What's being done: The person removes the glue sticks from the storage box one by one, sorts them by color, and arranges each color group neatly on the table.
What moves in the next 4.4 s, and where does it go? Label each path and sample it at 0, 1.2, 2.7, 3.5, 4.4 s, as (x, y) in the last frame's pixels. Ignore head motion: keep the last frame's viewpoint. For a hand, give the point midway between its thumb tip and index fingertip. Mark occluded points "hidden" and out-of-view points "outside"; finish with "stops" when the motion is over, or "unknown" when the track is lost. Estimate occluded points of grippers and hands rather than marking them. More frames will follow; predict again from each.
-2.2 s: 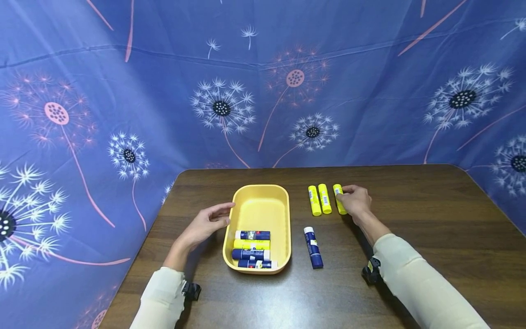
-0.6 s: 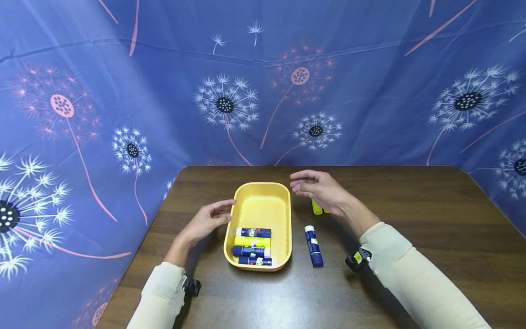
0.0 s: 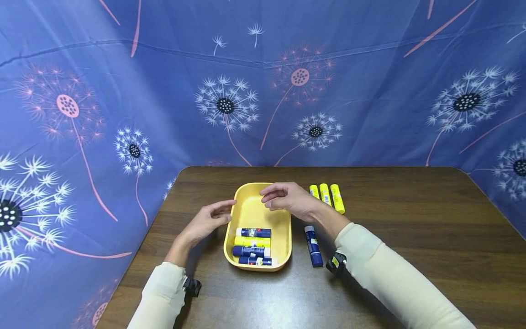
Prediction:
blue glue stick with red mark: (253, 232) (254, 232) (253, 222) (286, 197) (320, 201)
right hand: (269, 200) (252, 228) (253, 219) (288, 191) (326, 194)

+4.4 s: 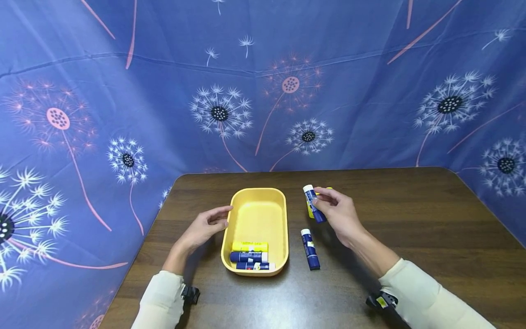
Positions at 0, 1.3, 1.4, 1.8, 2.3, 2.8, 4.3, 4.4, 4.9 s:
blue glue stick with red mark: (314, 203) (328, 243) (328, 244) (326, 244) (326, 243) (325, 242) (308, 231) stops
right hand: (319, 196) (337, 236) (336, 236) (334, 237) (334, 237) (334, 237) (282, 209) (276, 212) (258, 226)

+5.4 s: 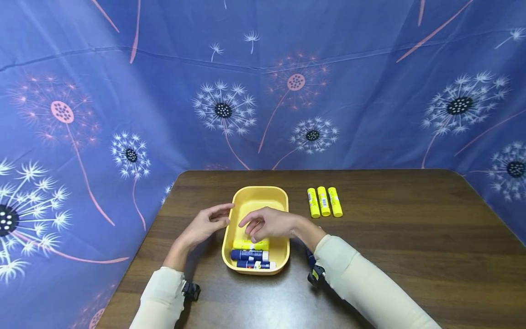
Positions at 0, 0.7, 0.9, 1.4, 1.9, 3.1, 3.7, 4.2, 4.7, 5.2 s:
yellow glue stick: (251, 245) (250, 245) (251, 245) (251, 246) (250, 238) (287, 198) (308, 189) (327, 189) (347, 195) (354, 200)
right hand: (251, 237) (250, 248) (249, 248) (250, 247) (248, 239) (288, 192) (311, 182) (334, 181) (355, 188) (360, 193)

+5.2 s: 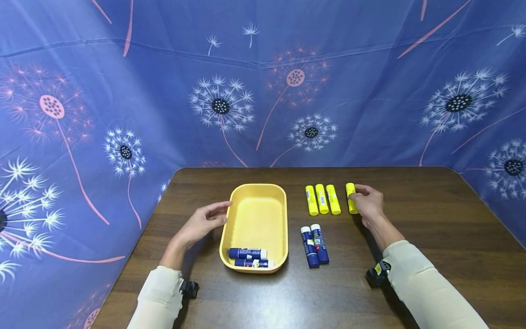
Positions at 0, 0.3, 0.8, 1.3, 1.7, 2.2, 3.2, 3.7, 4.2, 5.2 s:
blue glue stick: (247, 253) (247, 253) (247, 253) (247, 253) (247, 253) (247, 253) (247, 253) (247, 253) (248, 254) (251, 235)
right hand: (359, 191) (358, 192) (358, 194) (359, 191) (358, 179) (320, 173) (255, 232) (248, 249) (247, 257) (249, 235)

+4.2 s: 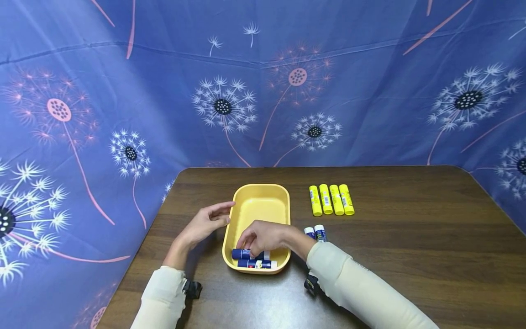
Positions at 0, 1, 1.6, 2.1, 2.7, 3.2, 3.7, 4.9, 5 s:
blue glue stick: (251, 254) (253, 236) (269, 217) (300, 209) (330, 217) (344, 237) (338, 244) (328, 247) (328, 247)
right hand: (250, 257) (252, 235) (269, 213) (302, 203) (335, 209) (351, 229) (348, 236) (327, 207) (316, 207)

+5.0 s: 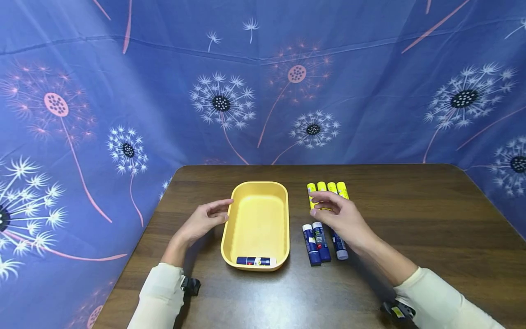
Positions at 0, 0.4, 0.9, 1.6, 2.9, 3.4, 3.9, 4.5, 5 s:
blue glue stick with red mark: (256, 261) (256, 261) (256, 261) (256, 261) (254, 255) (260, 223) (288, 214) (331, 225) (365, 227)
right hand: (316, 204) (283, 209) (264, 223) (251, 252) (249, 257) (257, 219) (287, 205) (334, 214) (367, 216)

